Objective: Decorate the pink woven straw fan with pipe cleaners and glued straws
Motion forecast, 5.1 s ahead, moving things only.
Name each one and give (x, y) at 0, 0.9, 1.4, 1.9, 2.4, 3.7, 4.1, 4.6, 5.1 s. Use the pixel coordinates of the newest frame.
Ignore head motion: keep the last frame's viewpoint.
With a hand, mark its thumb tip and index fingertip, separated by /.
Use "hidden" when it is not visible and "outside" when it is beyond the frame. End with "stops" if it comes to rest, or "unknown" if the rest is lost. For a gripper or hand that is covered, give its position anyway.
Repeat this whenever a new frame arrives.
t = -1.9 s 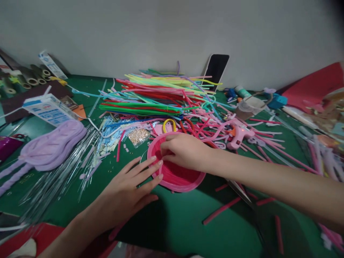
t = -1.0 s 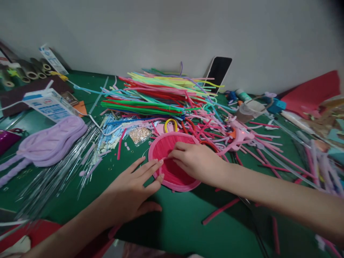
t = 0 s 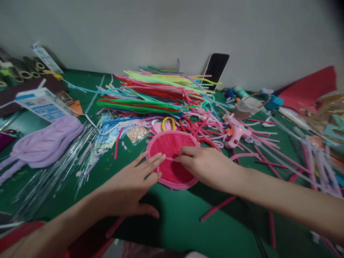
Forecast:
long light pink pipe cleaner: (232, 158) (217, 135) (209, 131) (178, 150) (185, 155) (182, 141) (182, 138) (185, 139) (185, 141)
left hand: (159, 218)/(161, 178) (163, 204)/(169, 170) (182, 202)/(174, 163) (179, 205)/(179, 162) (180, 207)/(181, 162) (175, 205)/(185, 161) stops
right hand: (186, 162)/(176, 161) (193, 157)/(179, 165) (195, 158)/(179, 165) (192, 151)/(185, 159) (190, 149)/(185, 153) (182, 135)/(181, 129) (185, 130)/(186, 130) (194, 134)/(193, 135) (197, 139)/(195, 142)

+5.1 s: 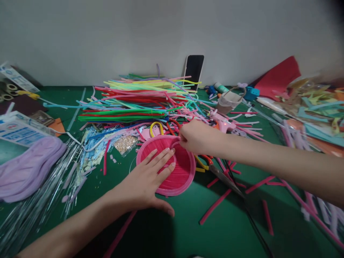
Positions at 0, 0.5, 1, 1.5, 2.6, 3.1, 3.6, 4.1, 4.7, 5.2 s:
long light pink pipe cleaner: (175, 144) (177, 144) (178, 144) (192, 155) hidden hidden hidden hidden hidden hidden
short hot pink pipe cleaner: hidden hidden hidden hidden hidden hidden hidden hidden (212, 201) (183, 196)
left hand: (174, 213)/(177, 164) (171, 211)/(175, 161) (149, 159)/(149, 156) (162, 139)/(163, 138) (141, 125)/(141, 135) (161, 100)/(159, 92) (162, 97)/(163, 91) (158, 101)/(153, 104) (201, 156)/(194, 160) (196, 152)/(184, 154)
right hand: (186, 140)/(185, 143) (181, 143)/(185, 139) (189, 140)/(191, 145) (202, 158)/(211, 175) unknown

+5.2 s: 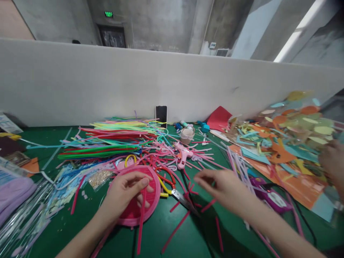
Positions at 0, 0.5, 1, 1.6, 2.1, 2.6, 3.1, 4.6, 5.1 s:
short hot pink pipe cleaner: (142, 219) (146, 215) (147, 159) (147, 151) (148, 149) (132, 149) (139, 144) (146, 144) (147, 150)
pale lilac pipe cleaner: hidden hidden (216, 129) (199, 171) (227, 206) (171, 198) hidden (167, 180) (164, 182)
left hand: (152, 178)/(149, 182) (155, 183)/(152, 187) (148, 154)/(149, 163) (148, 147)/(152, 149) (151, 148)/(148, 150) (137, 148)/(140, 147) (144, 143)/(146, 147) (143, 145)/(143, 141) (147, 153)/(147, 142)
right hand: (197, 174)/(195, 179) (209, 140)/(211, 137) (228, 115)/(228, 111) (210, 182)/(198, 178) (191, 132)/(178, 132) (138, 149)/(145, 171) (143, 150)/(139, 142) (142, 151)/(148, 149) (148, 145)/(148, 150)

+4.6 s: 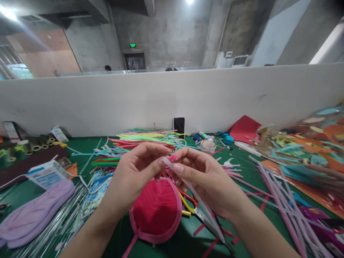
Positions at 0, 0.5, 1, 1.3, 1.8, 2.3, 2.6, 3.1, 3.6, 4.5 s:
short hot pink pipe cleaner: (173, 158) (175, 164) (173, 174) (171, 165) (173, 160) (168, 162) (166, 166) (165, 169) (166, 168) (176, 162)
pale lilac pipe cleaner: (196, 197) (194, 199) (197, 209) (212, 218) (175, 156) (170, 159) (167, 161) (163, 167) (158, 173) (170, 161)
left hand: (169, 159)/(170, 154) (174, 167)/(175, 156) (176, 174)/(176, 167) (172, 166)/(174, 161) (172, 164)/(171, 166) (170, 159)/(169, 161) (167, 158)/(166, 162) (157, 185)/(158, 193) (164, 157)/(163, 167) (174, 159)/(175, 169)
right hand: (171, 166)/(175, 163) (176, 160)/(175, 164) (171, 179)/(173, 172) (165, 173)/(167, 163) (179, 158)/(175, 160) (173, 164)/(168, 163) (170, 170)/(168, 170) (174, 162)/(169, 165) (171, 170)/(169, 173) (182, 161)/(179, 163)

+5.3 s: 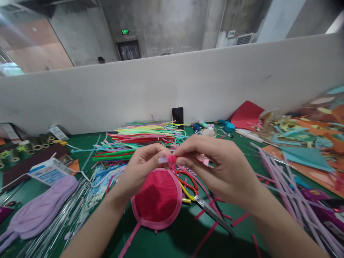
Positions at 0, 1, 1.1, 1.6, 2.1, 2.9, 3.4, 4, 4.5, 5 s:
short hot pink pipe cleaner: (172, 160) (161, 204) (163, 206) (171, 179) (175, 166) (128, 187) stops
pale lilac pipe cleaner: (163, 161) hidden hidden (163, 187) (187, 191) (213, 196) (234, 209) stops
right hand: (179, 156)/(174, 160) (171, 196)/(164, 211) (170, 194)/(163, 210) (182, 173)/(171, 179) (180, 165)/(175, 164) (189, 169)/(187, 170) (168, 150)/(176, 161) (173, 144)/(185, 158) (186, 155)/(190, 161) (186, 164)/(190, 167)

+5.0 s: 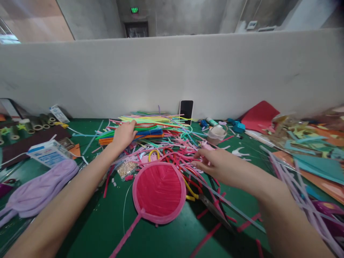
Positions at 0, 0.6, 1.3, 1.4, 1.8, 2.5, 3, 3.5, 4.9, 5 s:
pink pipe cleaner piece: hidden hidden (142, 134) (139, 135) (156, 148) (165, 132) (186, 155) (179, 153) (180, 158) (181, 159)
left hand: (137, 132)/(139, 128) (138, 158)/(137, 159) (144, 135)/(140, 132) (142, 136)/(138, 135) (156, 150)/(155, 148) (167, 144)/(166, 145) (191, 150)/(187, 153) (172, 146)/(168, 152) (181, 151)/(177, 156) (183, 150)/(178, 154)
right hand: (193, 161)/(197, 165) (194, 163)/(198, 166) (201, 157)/(204, 163) (207, 156)/(207, 160) (217, 161)/(213, 165) (200, 144)/(198, 146) (185, 159)/(185, 160) (189, 159)/(191, 174) (190, 172)/(190, 172) (192, 174)/(192, 177)

